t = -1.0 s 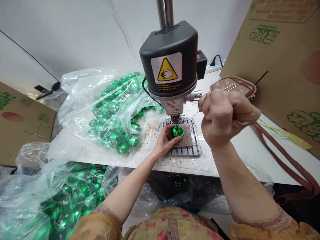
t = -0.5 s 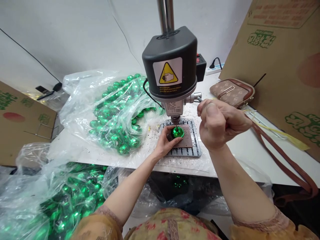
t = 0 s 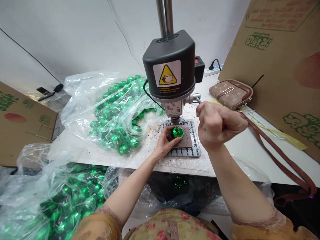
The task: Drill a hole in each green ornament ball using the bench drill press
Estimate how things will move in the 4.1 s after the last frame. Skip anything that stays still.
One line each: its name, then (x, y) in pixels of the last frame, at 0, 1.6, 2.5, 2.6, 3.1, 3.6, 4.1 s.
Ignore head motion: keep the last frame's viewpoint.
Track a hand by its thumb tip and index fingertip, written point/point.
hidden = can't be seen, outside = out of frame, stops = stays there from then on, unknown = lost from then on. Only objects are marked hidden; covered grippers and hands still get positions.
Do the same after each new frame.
green ornament ball: hidden hidden (172, 131) (172, 131) (178, 134) stops
right hand: (206, 105)/(213, 128) (210, 67)/(214, 102) (212, 68)/(216, 102) (212, 68)/(215, 103) (212, 69)/(215, 104) (211, 92)/(217, 119) (207, 105)/(217, 127)

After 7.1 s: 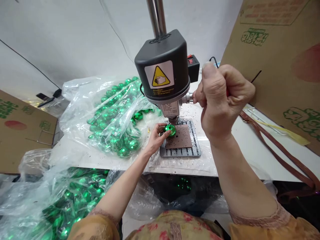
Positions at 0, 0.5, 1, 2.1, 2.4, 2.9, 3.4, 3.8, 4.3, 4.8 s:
green ornament ball: (170, 131) (177, 133) (177, 133) (177, 134) (177, 133) (175, 150) hidden hidden hidden hidden
green ornament ball: hidden hidden hidden hidden hidden hidden hidden hidden (155, 125) (167, 131)
left hand: (171, 130)/(167, 126) (182, 137)/(174, 127) (181, 137)/(175, 128) (181, 137)/(175, 128) (182, 138)/(175, 128) (181, 156)/(173, 145) (176, 169)/(179, 164) (142, 118)/(144, 113) (157, 125)/(157, 119) (167, 129)/(162, 125)
right hand: (207, 65)/(210, 102) (204, 66)/(210, 101) (204, 88)/(214, 115) (201, 107)/(214, 126) (198, 114)/(213, 131) (199, 59)/(216, 95) (204, 67)/(212, 100) (204, 68)/(213, 102) stops

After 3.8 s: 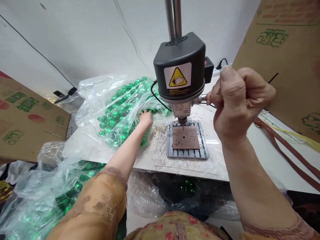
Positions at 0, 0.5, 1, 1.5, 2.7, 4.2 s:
green ornament ball: hidden (163, 125) (175, 131) (181, 130) (185, 134) (176, 135)
left hand: (149, 117)/(151, 112) (165, 124)/(165, 118) (175, 129)/(170, 125) (183, 133)/(177, 126) (188, 139)/(182, 128) (181, 139)/(173, 131)
right hand: (223, 69)/(228, 103) (225, 69)/(228, 104) (224, 71)/(227, 103) (225, 71)/(227, 105) (217, 102)/(226, 125) (218, 41)/(224, 82)

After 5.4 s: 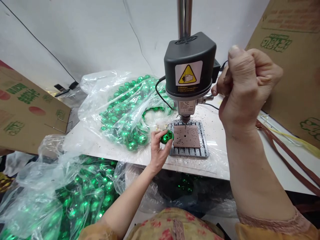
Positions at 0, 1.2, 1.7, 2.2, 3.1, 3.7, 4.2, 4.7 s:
green ornament ball: hidden (157, 109) (163, 124) (179, 130) (186, 133) stops
left hand: (171, 141)/(168, 133) (160, 109)/(161, 104) (160, 114)/(165, 116) (183, 132)/(179, 125) (189, 138)/(185, 126) stops
right hand: (231, 49)/(233, 82) (235, 50)/(231, 86) (232, 52)/(229, 88) (236, 48)/(233, 87) (230, 73)/(230, 103) (227, 96)/(237, 120) (221, 107)/(231, 125) (226, 98)/(234, 122)

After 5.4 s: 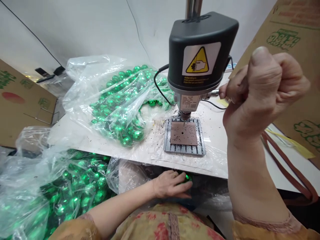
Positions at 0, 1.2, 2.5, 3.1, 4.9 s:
green ornament ball: hidden (168, 128) (184, 129) (184, 129) hidden
left hand: (186, 197)/(191, 187) (167, 125)/(168, 120) (187, 134)/(182, 123) (187, 134)/(182, 123) unknown
right hand: (259, 49)/(246, 90) (257, 57)/(249, 96) (246, 81)/(240, 115) (233, 101)/(237, 125) (255, 57)/(243, 98)

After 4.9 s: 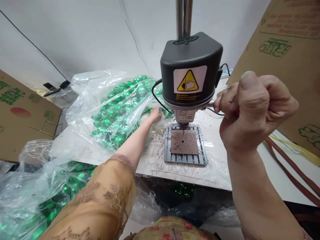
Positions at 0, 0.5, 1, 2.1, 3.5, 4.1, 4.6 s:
green ornament ball: hidden (165, 132) (179, 134) (184, 138) (185, 138) (192, 191) hidden
right hand: (242, 78)/(237, 114) (243, 83)/(241, 116) (245, 82)/(240, 114) (239, 99)/(239, 129) (233, 103)/(235, 132) (243, 63)/(244, 101) (247, 66)/(238, 103)

